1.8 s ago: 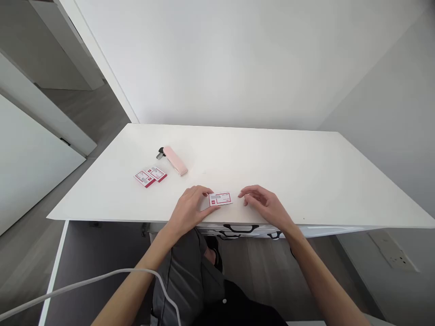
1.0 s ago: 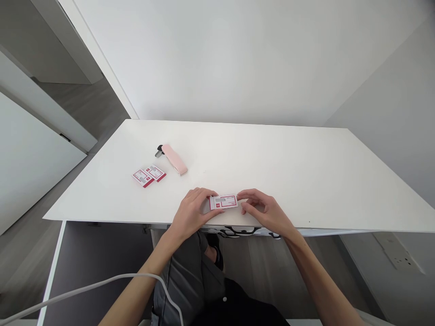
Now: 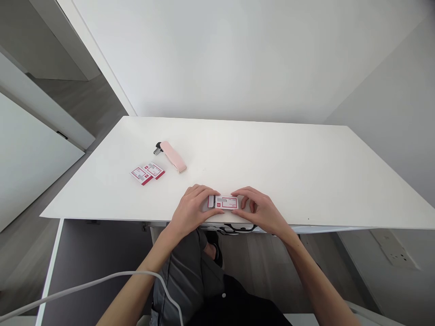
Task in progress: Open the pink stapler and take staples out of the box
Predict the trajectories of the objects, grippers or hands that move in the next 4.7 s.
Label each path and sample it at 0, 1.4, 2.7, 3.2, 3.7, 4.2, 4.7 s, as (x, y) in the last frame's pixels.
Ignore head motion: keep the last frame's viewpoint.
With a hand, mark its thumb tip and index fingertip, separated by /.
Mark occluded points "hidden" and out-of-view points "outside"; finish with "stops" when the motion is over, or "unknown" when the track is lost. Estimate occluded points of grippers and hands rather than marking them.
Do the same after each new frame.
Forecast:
red and white staple box: (226, 203) (213, 193) (212, 183) stops
pink stapler: (174, 157) (176, 154) (252, 195) (249, 196) (251, 196) (255, 195) (260, 197)
left hand: (224, 210)/(219, 196) (212, 197)/(209, 187) (242, 198)/(238, 203) (244, 199)/(234, 209) (246, 201)/(242, 200) (249, 204)/(246, 200) (251, 206)/(247, 200)
right hand: (233, 209)/(231, 198) (180, 157)/(183, 156) (255, 203)/(252, 192) (252, 202)/(248, 194) (254, 201)/(253, 192) (256, 200)/(254, 190) (259, 203)/(256, 193)

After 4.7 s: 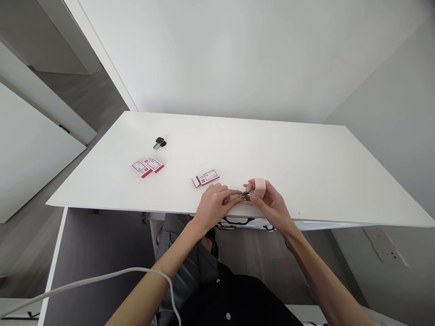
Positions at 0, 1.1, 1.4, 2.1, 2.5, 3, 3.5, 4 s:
red and white staple box: (207, 177) (207, 177) (207, 177) (207, 178) (199, 179) (189, 183) (190, 175) (203, 166)
left hand: (244, 199)/(241, 194) (238, 195)/(238, 193) (235, 192)/(235, 189) (199, 185)/(195, 177) (193, 186)/(187, 175) (180, 188)/(176, 178) (174, 186)/(172, 174) (194, 176)/(195, 168)
right hand: (251, 196)/(249, 187) (273, 195)/(275, 184) (272, 194)/(274, 184) (275, 191)/(281, 177) (250, 208)/(247, 204) (197, 189)/(192, 190) (189, 168)/(192, 173) (200, 163)/(200, 162)

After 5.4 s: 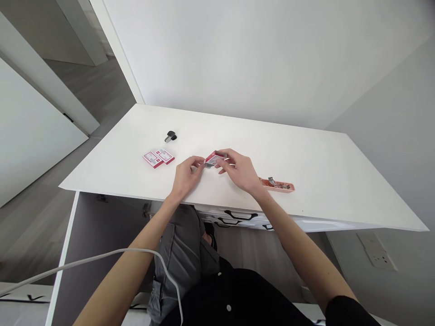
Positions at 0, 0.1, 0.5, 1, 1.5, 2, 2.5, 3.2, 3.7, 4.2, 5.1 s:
red and white staple box: (214, 159) (215, 159) (215, 157) (213, 159) (214, 159) (220, 154) (223, 165) (190, 162) (177, 163) stops
left hand: (203, 165)/(205, 162) (204, 165)/(205, 161) (207, 165)/(205, 163) (208, 168)/(207, 163) (209, 169)/(209, 163) (207, 164)/(207, 161) (214, 171)/(210, 172) (186, 164)/(183, 166) (172, 167)/(162, 162) (176, 168)/(166, 166) (194, 175)/(189, 173)
right hand: (217, 160)/(213, 156) (218, 157)/(215, 154) (216, 156)/(215, 153) (215, 158)/(212, 155) (216, 157)/(213, 153) (222, 151)/(221, 151) (225, 162)/(222, 151) (219, 185)/(218, 167) (217, 190)/(213, 184) (214, 179)/(220, 174) (214, 175)/(216, 174)

